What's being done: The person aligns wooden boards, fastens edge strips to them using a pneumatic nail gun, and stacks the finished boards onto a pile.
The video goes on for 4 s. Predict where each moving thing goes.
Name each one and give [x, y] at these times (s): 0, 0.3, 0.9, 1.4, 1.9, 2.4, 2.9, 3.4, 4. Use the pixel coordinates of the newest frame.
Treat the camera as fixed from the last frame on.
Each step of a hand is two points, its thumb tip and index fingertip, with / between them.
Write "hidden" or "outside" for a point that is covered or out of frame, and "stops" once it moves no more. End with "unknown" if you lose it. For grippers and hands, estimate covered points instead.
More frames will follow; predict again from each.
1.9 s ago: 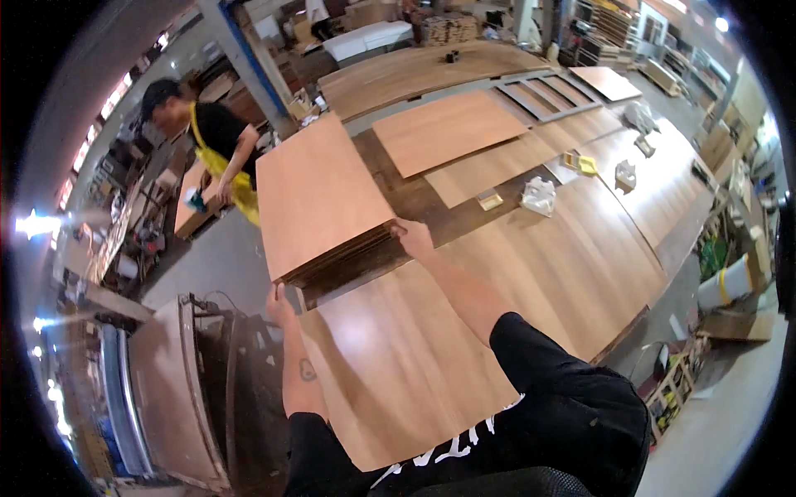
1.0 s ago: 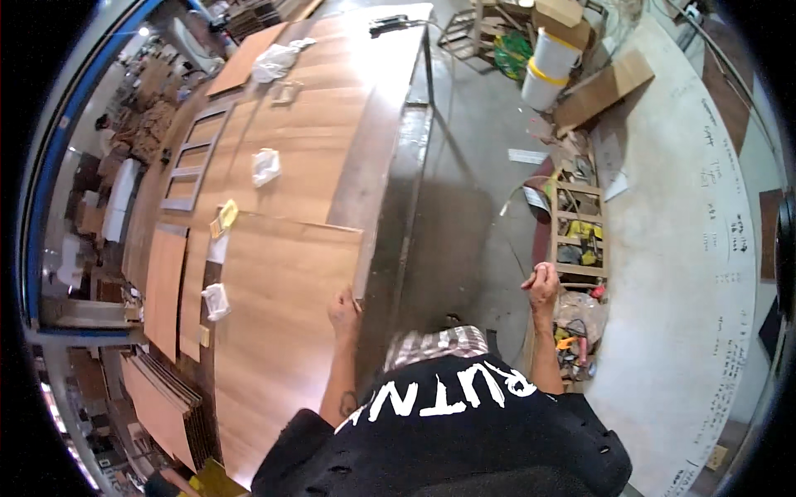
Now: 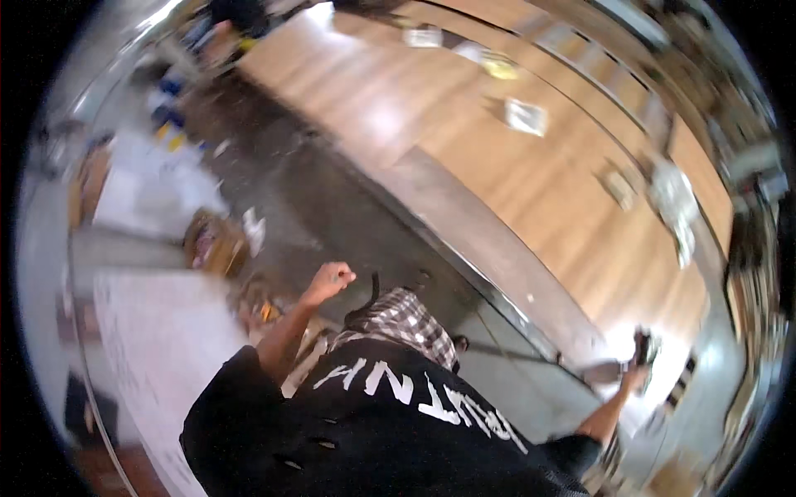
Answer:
yellow pneumatic nail gun: [643, 352] [652, 342] [277, 196] [203, 127] [183, 69] [204, 46] [217, 24] [217, 18] outside
left hand: [361, 279]/[355, 282] [304, 372]/[299, 379] [269, 339]/[268, 344] [210, 235]/[212, 236] [203, 195]/[207, 197] [214, 62]/[215, 70] [239, 28]/[243, 33] [243, 36]/[246, 37] [269, 41]/[265, 45]
right hand: [637, 366]/[646, 358] [640, 334]/[650, 334] [330, 200]/[342, 204] [224, 134]/[235, 137] [205, 72]/[208, 76] [227, 54]/[230, 57] [235, 38]/[237, 40] [232, 31]/[234, 33] outside/[272, 1]

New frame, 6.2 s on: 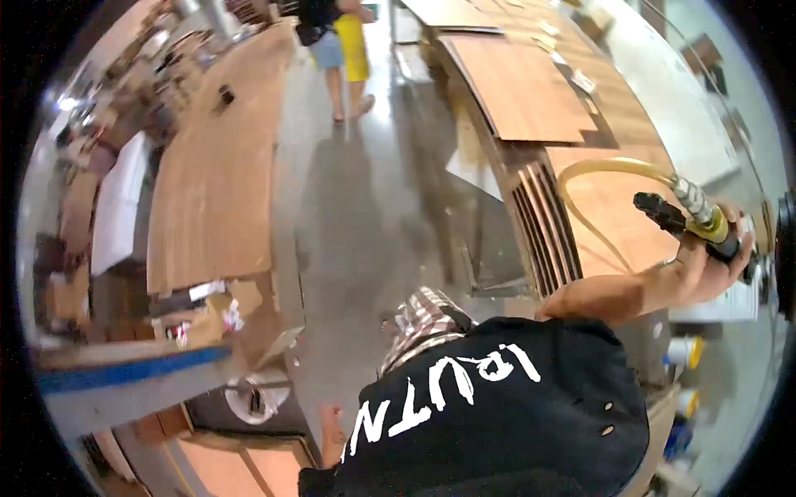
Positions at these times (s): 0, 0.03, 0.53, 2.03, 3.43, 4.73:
yellow pneumatic nail gun: [699, 227] [702, 230] [681, 325] [609, 185] stops
left hand: [333, 393]/[335, 395] [315, 383]/[319, 385] [316, 254]/[314, 254] [384, 79]/[376, 84] [442, 62]/[447, 58] [448, 56]/[449, 56]
right hand: [746, 253]/[743, 232] [749, 258]/[746, 238] [713, 366]/[713, 346] [598, 201]/[611, 218] [505, 191]/[515, 200] [504, 176]/[511, 181]

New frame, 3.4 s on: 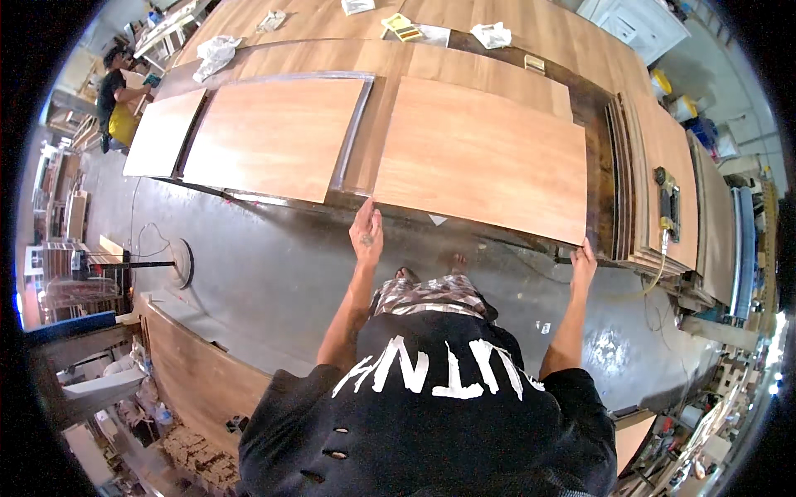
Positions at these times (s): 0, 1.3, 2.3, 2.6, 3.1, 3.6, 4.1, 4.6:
yellow pneumatic nail gun: [668, 201] [668, 201] [668, 201] [668, 201] [658, 193] [671, 262] [666, 272] [615, 228]
thin rectangular wooden board: [483, 155] [494, 161] [500, 162] [507, 161] [482, 170] [477, 172] [476, 171] [491, 165]
left hand: [379, 211]/[370, 198] [365, 194]/[364, 192] [464, 202]/[468, 185] [547, 207]/[546, 185] [535, 203]/[532, 178] [533, 201]/[530, 178] [532, 201]/[530, 178] [519, 263]/[515, 260]
right hand: [580, 247]/[583, 238] [572, 241]/[578, 237] [571, 251]/[572, 247] [572, 252]/[574, 246] [654, 189]/[668, 182] [668, 261]/[669, 260] [659, 276]/[660, 276] [601, 235]/[604, 230]

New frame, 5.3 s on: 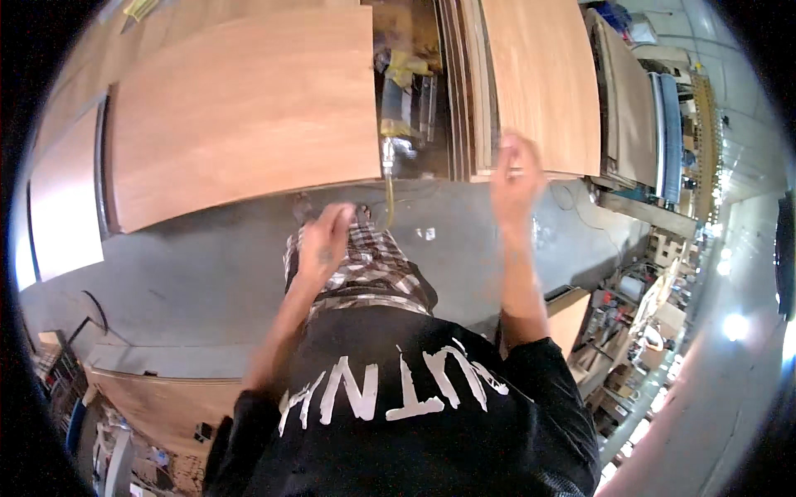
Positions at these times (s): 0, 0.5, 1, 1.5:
left hand: [348, 214]/[347, 209] [453, 187]/[451, 155] [437, 192]/[457, 156] [456, 218]/[453, 191]
right hand: [499, 141]/[504, 129] [504, 105]/[507, 82] [508, 126]/[513, 100] [479, 98]/[488, 70]

